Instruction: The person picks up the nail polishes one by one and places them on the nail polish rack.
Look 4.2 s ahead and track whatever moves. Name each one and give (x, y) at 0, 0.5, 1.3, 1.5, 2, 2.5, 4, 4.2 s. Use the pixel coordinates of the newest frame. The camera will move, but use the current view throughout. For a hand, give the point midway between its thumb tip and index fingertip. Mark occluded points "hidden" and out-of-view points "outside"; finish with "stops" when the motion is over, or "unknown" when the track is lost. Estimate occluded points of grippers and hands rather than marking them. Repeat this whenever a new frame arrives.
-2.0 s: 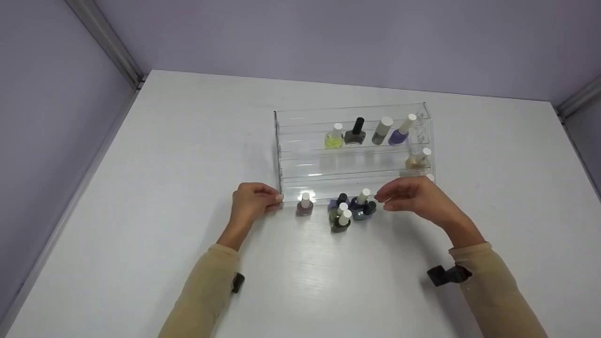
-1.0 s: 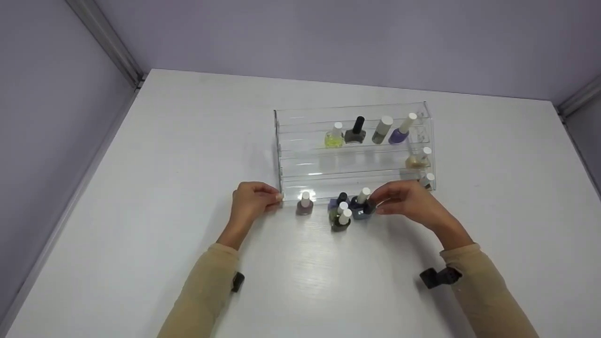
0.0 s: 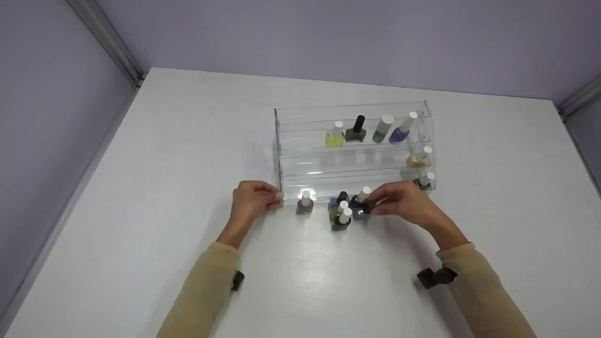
light blue nail polish with black cap: (363, 210) (363, 211) (363, 213) (363, 213) (364, 215) (369, 213) (393, 185) (394, 182)
right hand: (370, 205) (369, 206) (369, 207) (370, 207) (371, 207) (377, 204) (399, 178) (400, 174)

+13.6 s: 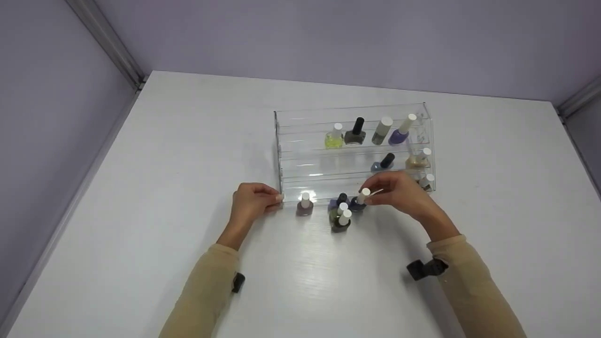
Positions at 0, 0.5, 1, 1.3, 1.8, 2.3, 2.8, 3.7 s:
dark blue nail polish with white cap: (360, 200) (360, 200) (360, 200) (360, 200) (361, 200) (361, 201) (362, 201) (375, 192)
right hand: (363, 195) (362, 195) (362, 195) (363, 195) (365, 195) (364, 194) (366, 192) (379, 184)

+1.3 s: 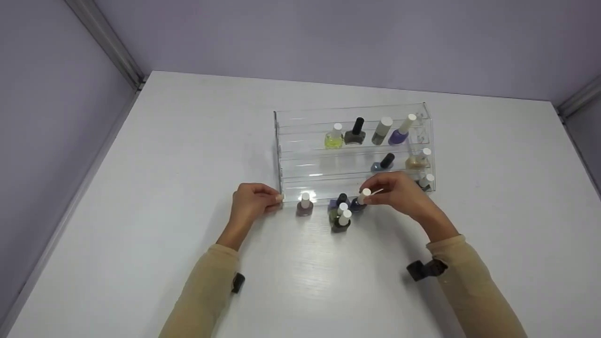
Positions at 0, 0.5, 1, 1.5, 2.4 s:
dark blue nail polish with white cap: (360, 200) (361, 200) (361, 201) (362, 201) (375, 192)
right hand: (362, 195) (364, 195) (363, 194) (366, 193) (379, 184)

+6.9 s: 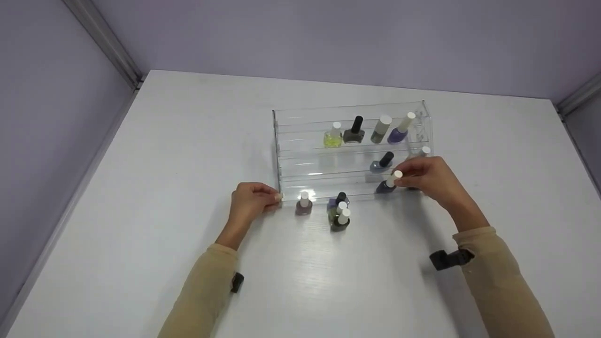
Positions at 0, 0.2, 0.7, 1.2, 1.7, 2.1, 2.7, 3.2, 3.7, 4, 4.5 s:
right hand: (392, 176) (392, 176) (393, 177) (395, 175) (407, 164) (419, 159) (435, 159) (440, 164) (438, 169) (433, 173) (432, 177)

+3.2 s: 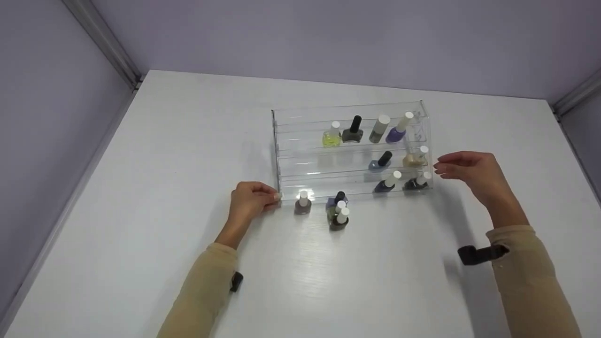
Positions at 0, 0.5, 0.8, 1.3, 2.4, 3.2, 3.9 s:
right hand: (438, 164) (436, 169) (431, 173) (430, 176) stops

